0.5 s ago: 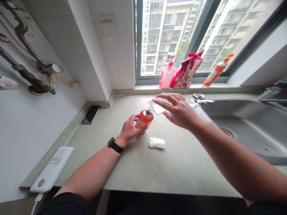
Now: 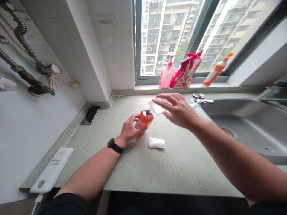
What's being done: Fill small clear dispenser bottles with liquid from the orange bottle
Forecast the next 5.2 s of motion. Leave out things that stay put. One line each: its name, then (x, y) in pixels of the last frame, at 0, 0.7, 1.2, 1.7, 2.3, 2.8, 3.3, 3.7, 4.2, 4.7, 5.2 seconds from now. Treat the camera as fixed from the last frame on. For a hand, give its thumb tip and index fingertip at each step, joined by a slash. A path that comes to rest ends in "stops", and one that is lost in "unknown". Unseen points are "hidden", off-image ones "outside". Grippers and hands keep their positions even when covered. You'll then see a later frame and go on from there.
clear square dispenser bottle: (157, 106) (157, 106) (157, 106) (157, 106) (156, 106) (156, 105) (155, 105) (154, 104) (153, 105) (152, 105) (151, 105)
right hand: (163, 110)/(151, 100) (163, 110)/(151, 101) (163, 109)/(150, 101) (162, 108)/(148, 101) (161, 107)/(147, 101) (161, 106)/(147, 102) (160, 106)/(147, 102) (159, 106)/(146, 102) (157, 106)/(145, 103) (156, 106)/(142, 103) (156, 105)/(141, 103)

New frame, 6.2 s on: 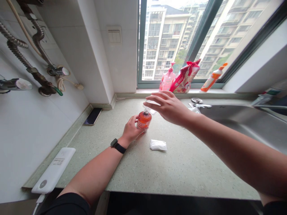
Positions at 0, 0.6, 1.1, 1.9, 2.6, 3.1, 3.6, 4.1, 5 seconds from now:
clear square dispenser bottle: (152, 107) (151, 107) (149, 107) (147, 106) (145, 107) (143, 106) (144, 106) (150, 106) (160, 110)
right hand: (156, 108)/(141, 105) (155, 107)/(141, 106) (154, 106)/(140, 106) (151, 107)/(138, 108) (148, 107)/(137, 108) (145, 107)/(135, 107) (145, 107)/(135, 108) (155, 107)/(141, 104) (161, 115)/(157, 102)

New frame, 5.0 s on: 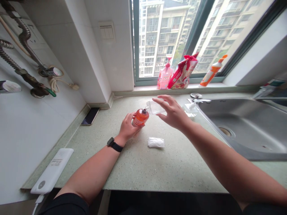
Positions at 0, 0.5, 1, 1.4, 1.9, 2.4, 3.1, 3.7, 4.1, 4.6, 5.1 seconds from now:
orange bottle: (140, 118) (140, 118) (144, 122) (148, 126) (144, 122) (141, 120) stops
clear square dispenser bottle: (156, 107) (160, 110) (157, 117) (154, 117) (157, 107) (152, 96) (150, 99) (150, 99) (149, 100) (148, 101) (145, 103)
left hand: (145, 125)/(138, 114) (144, 125)/(138, 114) (147, 129)/(143, 116) (150, 135)/(148, 118) (147, 129)/(143, 116) (145, 126)/(139, 115) stops
right hand: (158, 112)/(152, 99) (158, 116)/(163, 105) (155, 123)/(158, 114) (156, 120)/(155, 112) (159, 112)/(160, 105) (154, 104)/(159, 92) (152, 109)/(156, 94) (154, 108)/(154, 93) (154, 108)/(154, 93) (154, 109)/(152, 94) (154, 110)/(150, 96)

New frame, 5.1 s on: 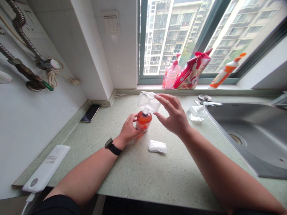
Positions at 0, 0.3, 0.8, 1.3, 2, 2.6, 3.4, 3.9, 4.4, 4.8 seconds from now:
clear square dispenser bottle: (148, 103) (147, 104) (146, 105) (145, 106) (144, 107) (143, 107) (143, 109) (143, 109) (148, 105) (151, 103)
right hand: (157, 111)/(155, 95) (157, 111)/(154, 96) (156, 113)/(151, 98) (156, 113)/(150, 101) (156, 114)/(149, 102) (155, 114)/(149, 103) (154, 115)/(149, 105) (154, 115)/(149, 106) (155, 112)/(154, 96) (155, 112)/(158, 93)

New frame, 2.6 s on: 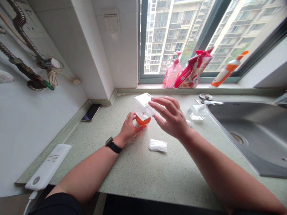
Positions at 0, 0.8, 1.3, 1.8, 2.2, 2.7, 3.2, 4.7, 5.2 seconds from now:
clear square dispenser bottle: (144, 105) (143, 106) (144, 107) (149, 103) (152, 101) (155, 101) (161, 112) (157, 122) (157, 122)
white pump head with tube: (189, 124) (189, 124) (189, 124) hidden hidden hidden hidden (185, 120) (179, 108)
left hand: (146, 126)/(140, 115) (146, 126)/(138, 116) (146, 126)/(138, 116) (147, 127)/(141, 114) (146, 126)/(141, 112) (146, 126)/(141, 113) (144, 124)/(138, 112) (142, 122)/(134, 108) (139, 120)/(133, 107)
right hand: (156, 113)/(149, 102) (155, 114)/(149, 104) (155, 114)/(149, 105) (155, 111)/(154, 95) (155, 111)/(159, 92) (155, 111)/(162, 92) (162, 114)/(165, 109) (186, 123)/(185, 120) (175, 109)/(176, 107)

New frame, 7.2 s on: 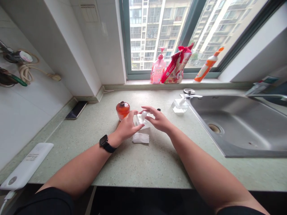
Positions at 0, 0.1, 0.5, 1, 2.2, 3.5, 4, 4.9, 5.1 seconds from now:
clear square dispenser bottle: (143, 121) (143, 120) (142, 121) (141, 120) (143, 119) (142, 110) (94, 106) (93, 109) (93, 109)
white pump head with tube: (144, 115) (144, 114) (144, 115) (144, 114) (145, 116) (144, 106) (90, 99) (90, 103) (90, 103)
left hand: (143, 125)/(139, 114) (143, 125)/(139, 114) (144, 125)/(138, 113) (144, 125)/(139, 112) (144, 125)/(140, 113) (142, 121)/(132, 104) (95, 106)/(83, 101) (124, 118)/(121, 104) (125, 120)/(123, 106)
right hand: (145, 118)/(141, 108) (145, 118)/(140, 108) (144, 119)/(142, 107) (144, 117)/(142, 107) (154, 118)/(148, 106) (151, 117)/(151, 102) (151, 114)/(148, 112) (142, 136)/(141, 134) (142, 135)/(143, 135)

